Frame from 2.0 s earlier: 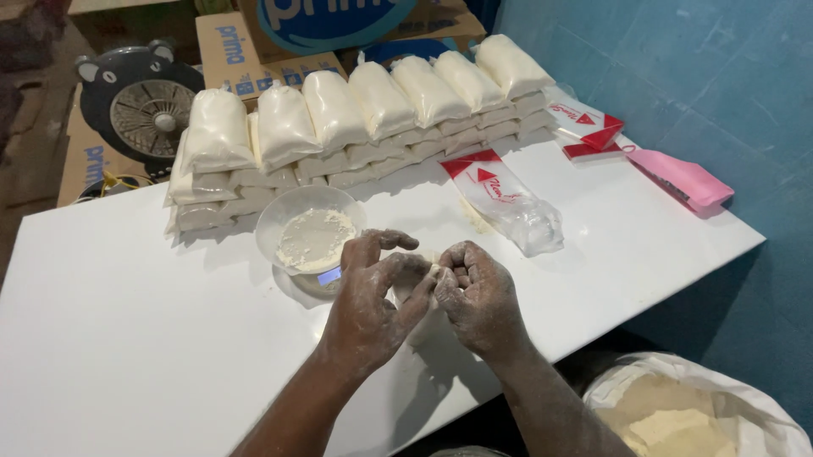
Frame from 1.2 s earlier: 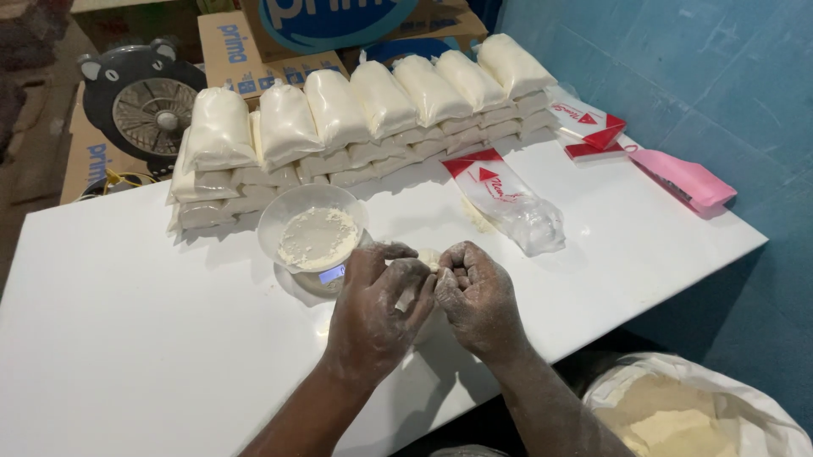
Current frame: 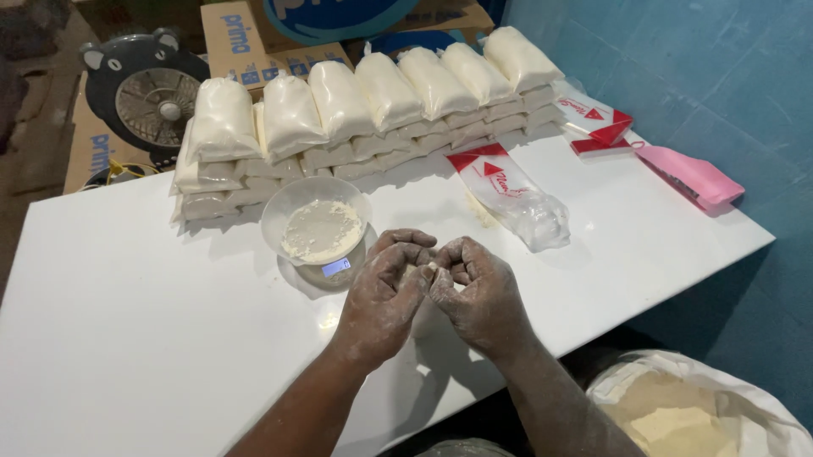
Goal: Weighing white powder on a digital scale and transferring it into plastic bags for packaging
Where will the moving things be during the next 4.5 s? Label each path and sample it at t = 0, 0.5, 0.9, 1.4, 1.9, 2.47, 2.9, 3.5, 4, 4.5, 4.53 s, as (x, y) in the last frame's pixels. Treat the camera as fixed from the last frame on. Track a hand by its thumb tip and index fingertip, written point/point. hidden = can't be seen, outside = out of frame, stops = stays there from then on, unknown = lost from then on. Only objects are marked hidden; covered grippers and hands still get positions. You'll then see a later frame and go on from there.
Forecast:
knotted plastic bag of white powder: (424, 302) (423, 301) (423, 296) (424, 299) (421, 302) (414, 300) (415, 301) (413, 294) (409, 294) stops
left hand: (430, 267)/(431, 273) (430, 270)/(429, 276) (420, 256)/(421, 269) (427, 272)/(420, 276) (433, 267)/(432, 275) (427, 266)/(418, 271) (433, 266)/(426, 276) (410, 253)/(410, 262) (415, 255)/(413, 266) stops
right hand: (441, 272)/(439, 270) (438, 267)/(434, 265) (436, 261)/(430, 257) (438, 261)/(427, 259) (430, 276)/(423, 271) (433, 271)/(425, 268) (430, 271)/(425, 268) (429, 271)/(432, 263) (423, 278)/(426, 269) (424, 269)/(428, 266) (423, 271)/(427, 268)

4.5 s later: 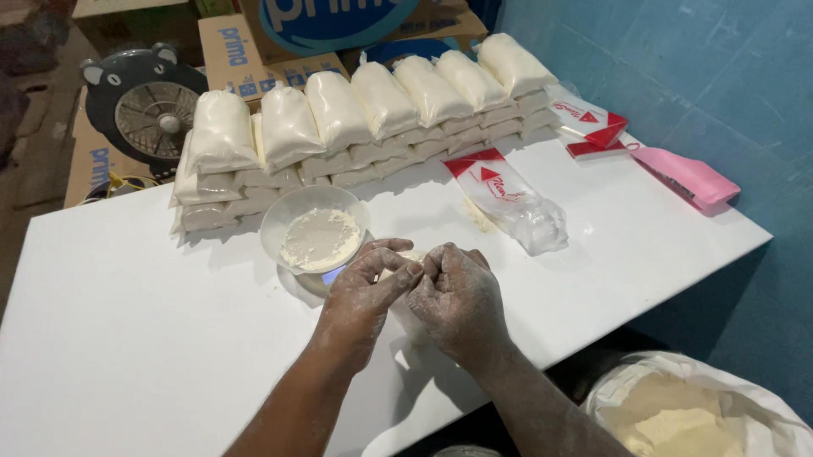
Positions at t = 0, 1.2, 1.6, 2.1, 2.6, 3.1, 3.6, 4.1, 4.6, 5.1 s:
knotted plastic bag of white powder: (405, 298) (405, 303) (404, 304) (411, 299) (420, 304) (423, 302) (420, 303) (432, 309) (426, 305) (431, 298)
left hand: (417, 265)/(411, 277) (416, 283)/(415, 287) (408, 283)/(406, 283) (422, 272)/(413, 273) (420, 280)/(413, 286) (415, 285)/(407, 278) (426, 274)/(417, 278) (429, 285)/(429, 288) (427, 279)/(422, 285) (420, 238)/(419, 243)
right hand: (423, 278)/(427, 275) (419, 282)/(426, 281) (422, 283)/(426, 278) (428, 272)/(423, 274) (429, 269)/(426, 281) (440, 262)/(432, 274) (424, 277)/(436, 287) (436, 259)/(439, 290) (438, 248)/(431, 277) (411, 336)/(423, 265)

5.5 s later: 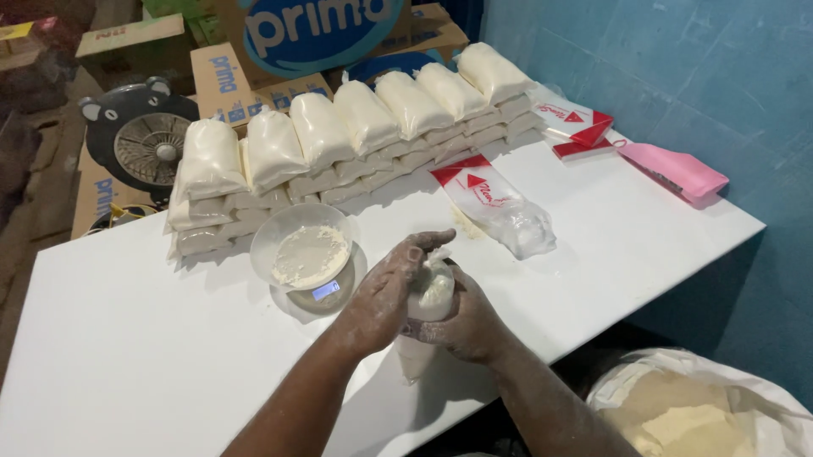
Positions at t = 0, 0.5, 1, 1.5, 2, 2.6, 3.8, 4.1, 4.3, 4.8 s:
knotted plastic bag of white powder: (426, 308) (448, 290) (440, 288) (415, 294) (342, 260) (314, 258) (462, 58) (472, 56) (467, 62) (466, 64)
left hand: (417, 250)/(451, 241) (464, 350)/(435, 292) (453, 330)/(436, 305) (418, 283)/(413, 265) (310, 208)/(344, 213) (325, 237)/(299, 227) (248, 287)/(219, 263) (283, 299)/(269, 276) (285, 303)/(274, 282) (285, 308)/(284, 293)
right hand: (399, 328)/(415, 280) (473, 291)/(443, 237) (466, 259)/(438, 228) (431, 267)/(396, 245) (344, 312)/(357, 259) (313, 319)/(326, 278) (494, 64)/(495, 75) (488, 46)/(492, 65) (481, 46)/(488, 62) (490, 59)/(488, 86)

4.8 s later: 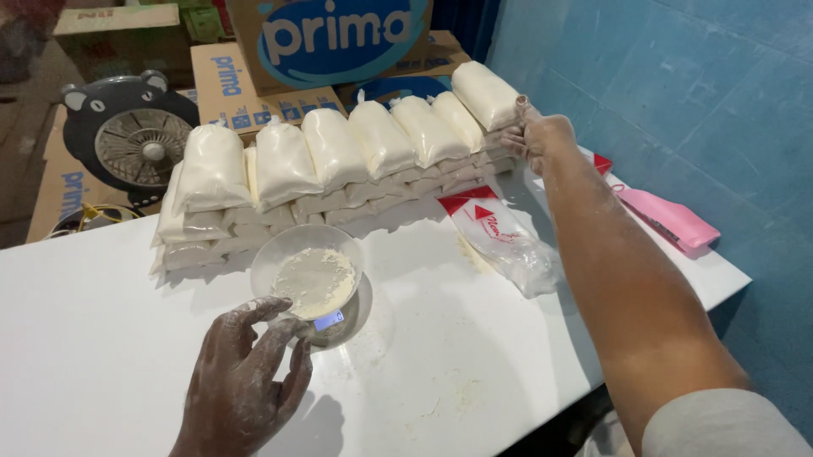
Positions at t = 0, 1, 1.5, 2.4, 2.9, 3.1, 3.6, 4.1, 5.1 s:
left hand: (300, 341)/(302, 325) (287, 336)/(285, 314) (294, 336)/(292, 322) (308, 353)/(306, 334) stops
right hand: (516, 96)/(511, 121) (417, 272)/(416, 271) (414, 273)/(415, 273) (416, 272)/(389, 241) (413, 275)/(398, 253) (420, 277)/(392, 231) (442, 243)/(441, 207) (470, 211)/(495, 188) (440, 240)/(446, 191)

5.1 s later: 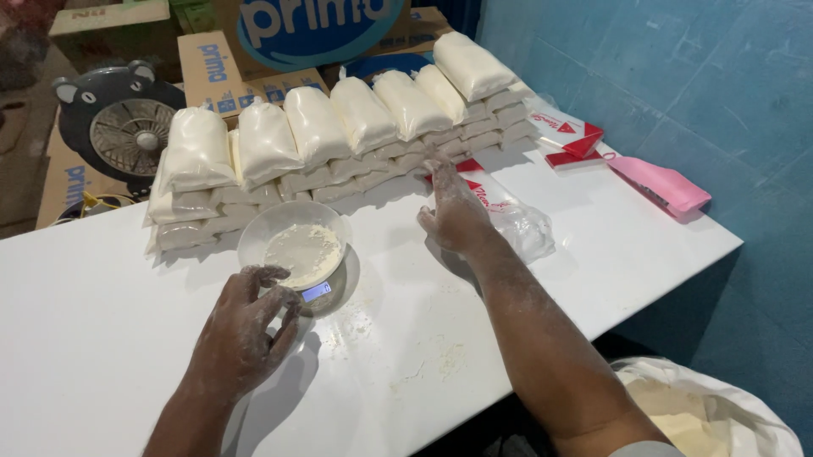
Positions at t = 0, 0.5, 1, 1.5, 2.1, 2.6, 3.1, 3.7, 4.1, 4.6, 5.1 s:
right hand: (425, 210)/(428, 162) (405, 227)/(385, 196) (374, 251)/(357, 207) (372, 267)/(331, 226) (374, 260)/(338, 222) (392, 227)/(372, 183) (405, 217)/(395, 169) (435, 190)/(457, 134) (465, 175)/(495, 130) (569, 167)/(562, 157) (521, 249)/(507, 234)

